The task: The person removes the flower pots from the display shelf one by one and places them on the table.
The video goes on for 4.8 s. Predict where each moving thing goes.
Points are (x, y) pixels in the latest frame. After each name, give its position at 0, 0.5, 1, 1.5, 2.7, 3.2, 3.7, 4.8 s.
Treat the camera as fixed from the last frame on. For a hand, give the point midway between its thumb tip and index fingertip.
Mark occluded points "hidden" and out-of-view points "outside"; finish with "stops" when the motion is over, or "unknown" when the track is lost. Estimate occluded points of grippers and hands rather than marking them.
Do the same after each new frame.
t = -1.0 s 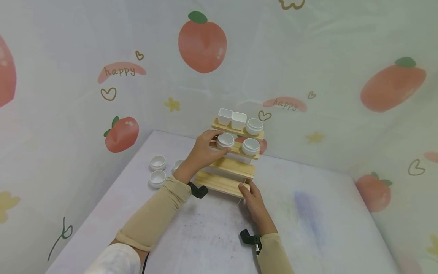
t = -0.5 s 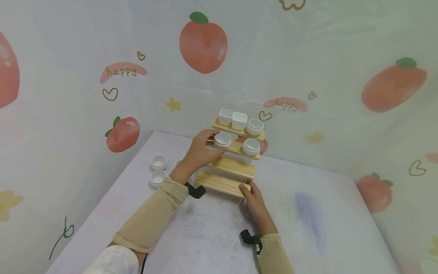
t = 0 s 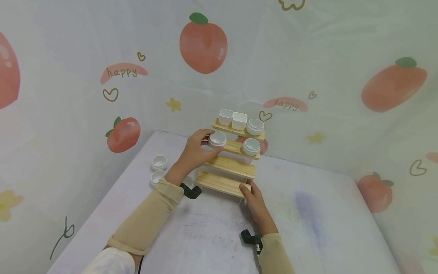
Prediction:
round white flower pot: (218, 140) (213, 141) (206, 141) (198, 143) (178, 145) (171, 144) (165, 145) (151, 148)
left hand: (217, 141) (211, 141) (205, 142) (196, 144) (176, 146) (169, 145) (163, 146) (148, 149)

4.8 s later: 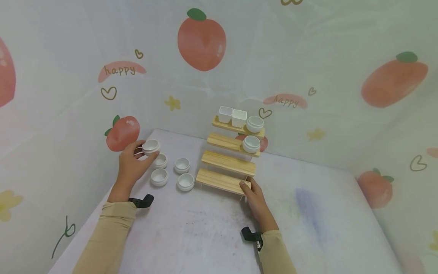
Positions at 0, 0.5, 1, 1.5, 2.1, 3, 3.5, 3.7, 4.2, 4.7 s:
round white flower pot: (151, 147) (146, 149) (142, 152) (140, 154) (141, 158) (142, 161) stops
left hand: (147, 148) (144, 150) (139, 152) (138, 154) (137, 158) (138, 161) stops

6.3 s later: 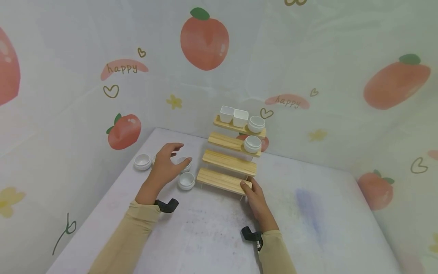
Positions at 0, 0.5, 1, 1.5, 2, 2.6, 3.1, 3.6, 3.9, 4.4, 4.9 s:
left hand: (184, 153) (198, 150) (211, 146) (225, 143) (237, 144) (248, 145) stops

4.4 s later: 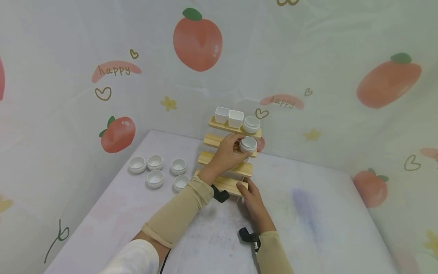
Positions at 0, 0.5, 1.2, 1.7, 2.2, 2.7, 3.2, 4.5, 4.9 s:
round white flower pot: (248, 145) (246, 145) (232, 148) (221, 150) (210, 154) (200, 155) (185, 156) (159, 160) (149, 161)
left hand: (248, 146) (245, 146) (230, 151) (219, 152) (208, 156) (197, 158) (182, 158) (156, 163) (145, 164)

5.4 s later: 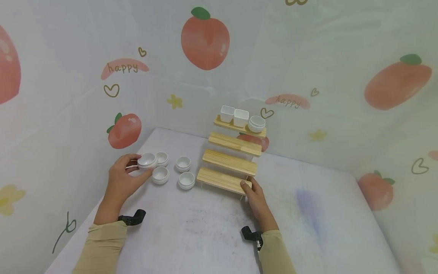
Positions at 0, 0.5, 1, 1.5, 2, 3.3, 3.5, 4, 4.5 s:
round white flower pot: (147, 161) (143, 166) (143, 171) (142, 173) stops
left hand: (142, 165) (140, 170) (139, 175) (137, 178) (137, 179) (140, 178) (141, 175) (149, 168) (166, 154)

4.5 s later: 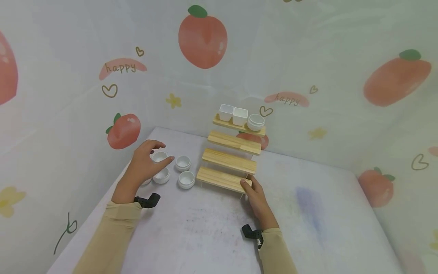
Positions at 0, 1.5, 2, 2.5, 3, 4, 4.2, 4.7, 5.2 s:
left hand: (165, 154) (210, 125) (215, 118) (220, 109) (223, 109) stops

